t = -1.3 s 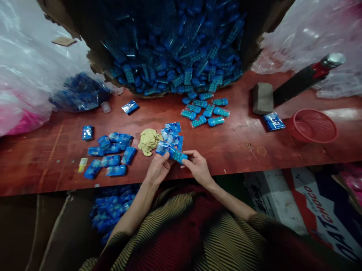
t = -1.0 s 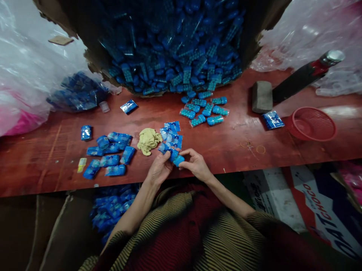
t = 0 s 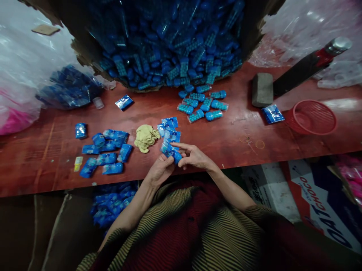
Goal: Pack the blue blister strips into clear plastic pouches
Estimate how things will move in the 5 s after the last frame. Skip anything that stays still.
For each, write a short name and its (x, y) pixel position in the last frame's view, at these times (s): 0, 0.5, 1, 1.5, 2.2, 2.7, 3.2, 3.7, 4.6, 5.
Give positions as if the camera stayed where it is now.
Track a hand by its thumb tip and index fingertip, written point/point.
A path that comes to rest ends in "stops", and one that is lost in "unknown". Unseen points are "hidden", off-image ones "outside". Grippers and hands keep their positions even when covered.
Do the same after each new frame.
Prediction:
blue blister pack: (174, 154) (144, 146) (73, 166) stops
blue blister pack: (196, 116) (196, 116) (196, 116) (196, 116) (196, 116) (196, 116) (196, 116) (196, 116) (185, 134) (182, 145)
blue printed plastic pouch: (170, 151) (143, 146) (73, 166) stops
left hand: (175, 157)/(180, 155) (139, 148)/(147, 145) (156, 146)/(157, 145) (162, 147)/(162, 147) (168, 145)/(167, 143) (172, 141)/(170, 142) (170, 143)/(168, 145) (171, 142)/(172, 144) (163, 144)/(163, 148) (164, 145)/(165, 149)
right hand: (176, 166)/(168, 143) (175, 157)/(169, 143) (174, 144)/(175, 142) (175, 140)/(175, 145) (171, 144)/(172, 147) (174, 141)/(176, 146) (173, 144)/(173, 144) (172, 139)/(177, 147) (185, 139)/(183, 134) (183, 149)/(178, 143)

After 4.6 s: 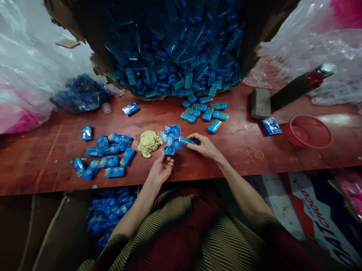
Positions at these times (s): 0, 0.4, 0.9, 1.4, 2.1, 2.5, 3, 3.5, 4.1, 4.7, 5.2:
blue blister pack: (188, 141) (185, 151) (183, 153) (182, 153) (181, 154) (181, 157) (174, 158) (173, 157) (175, 158) (176, 158) (176, 161)
blue printed plastic pouch: (169, 151) (170, 153) (168, 153) (167, 152) (167, 151) (168, 153) (165, 153) (161, 149) (165, 151) (169, 153) (171, 154)
left hand: (166, 150)/(166, 154) (167, 150)/(167, 155) (164, 149)/(165, 154) (164, 149)/(166, 153) (163, 152)/(166, 153) (164, 150)/(166, 150) (167, 151)/(168, 150) (167, 151)/(168, 149) (171, 151)/(174, 150) (176, 155)/(177, 152) (174, 158)/(178, 154)
right hand: (187, 145)/(185, 141) (185, 155)/(180, 149) (183, 157)/(179, 150) (182, 157)/(179, 149) (182, 158)/(181, 150) (181, 161)/(180, 153) (175, 163)/(171, 155) (176, 163)/(173, 156) (176, 164)/(175, 156) (178, 165)/(179, 158) (176, 175)/(178, 144)

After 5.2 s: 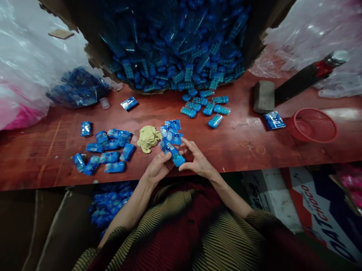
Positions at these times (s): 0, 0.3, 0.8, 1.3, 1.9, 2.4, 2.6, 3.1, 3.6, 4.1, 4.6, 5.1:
blue blister pack: (176, 157) (176, 157) (175, 151) (177, 155) (178, 156) (177, 154) (177, 154) (175, 153) (98, 150) stops
blue printed plastic pouch: (170, 149) (172, 149) (171, 149) (173, 152) (174, 153) (175, 152) (175, 153) (174, 152) (98, 150) stops
blue printed plastic pouch: hidden hidden hidden hidden hidden hidden hidden (174, 137) (174, 137) (174, 137) (169, 141) (159, 145)
left hand: (173, 153)/(178, 149) (176, 155)/(182, 151) (176, 150)/(177, 149) (176, 151)/(179, 150) (179, 154)/(184, 149) (179, 153)/(181, 151) (179, 156)/(181, 153) (180, 156)/(182, 151) (103, 146)/(120, 142) (153, 138)/(151, 132) (168, 147)/(168, 141) (170, 143)/(168, 142)
right hand: (176, 170)/(178, 139) (177, 174)/(174, 141) (180, 156)/(180, 152) (177, 164)/(180, 142) (179, 166)/(178, 139) (182, 159)/(181, 134) (182, 161)/(179, 137) (181, 162)/(177, 142) (169, 147)/(166, 136) (159, 149)/(156, 144) (178, 140)/(179, 136) (175, 141)/(174, 143)

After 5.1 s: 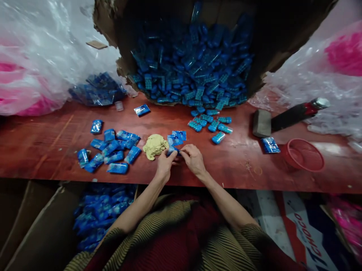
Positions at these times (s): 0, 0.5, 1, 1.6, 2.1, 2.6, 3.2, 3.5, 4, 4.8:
blue blister pack: (195, 126) (195, 126) (195, 126) (192, 132) (188, 155) (188, 156) (188, 158) (187, 159) stops
blue printed plastic pouch: (172, 151) (182, 151) (188, 149) (182, 154) (179, 153) (178, 154) stops
left hand: (177, 151)/(174, 150) (177, 149)/(174, 149) (179, 150)/(178, 149) (172, 152)/(173, 157) stops
right hand: (181, 150)/(179, 152) (179, 151)/(180, 155) (182, 148)/(182, 156) (193, 135)/(191, 133) (191, 161)/(187, 154) (190, 160)/(187, 153) (189, 162)/(187, 155) (188, 164)/(186, 156) (188, 165)/(187, 157) (186, 167)/(185, 158)

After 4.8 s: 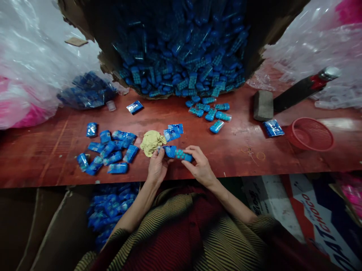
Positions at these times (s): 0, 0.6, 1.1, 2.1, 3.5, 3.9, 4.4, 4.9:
blue blister pack: (183, 155) (178, 157) (178, 154) (178, 157) (178, 157) (177, 157) (173, 155) (176, 154)
blue printed plastic pouch: (169, 151) (164, 151) (170, 147) (175, 153) (176, 155) (174, 156) (169, 153) (173, 153)
left hand: (165, 147)/(164, 148) (170, 147)/(171, 147) (178, 149)/(179, 147) (176, 154)/(181, 151) (182, 157)/(184, 156) (183, 161)/(184, 158) (180, 157)/(181, 161) (181, 158)/(184, 155)

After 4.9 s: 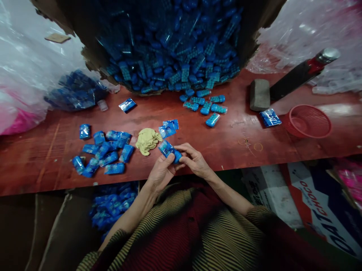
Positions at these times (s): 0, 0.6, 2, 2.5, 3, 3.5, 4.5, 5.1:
blue blister pack: (171, 151) (171, 152) (104, 148) (104, 148) (104, 148) (104, 148) hidden hidden
blue printed plastic pouch: (169, 150) (169, 152) (104, 148) (104, 148) (104, 148) (104, 148) hidden hidden
blue printed plastic pouch: (166, 131) (166, 131) (166, 131) (170, 137) (174, 136) (173, 140) (171, 139) (170, 138)
left hand: (176, 154)/(179, 151) (175, 152)/(179, 151) (147, 140)/(143, 133) (159, 139)/(154, 130) (168, 132)/(169, 126) (168, 145)/(167, 136) (168, 152)/(172, 145) (134, 88)/(129, 85)
right hand: (179, 158)/(172, 149) (181, 154)/(175, 148) (146, 139)/(143, 136) (173, 144)/(172, 137) (178, 132)/(174, 129) (175, 135)/(169, 130) (182, 146)/(170, 138) (190, 86)/(186, 81)

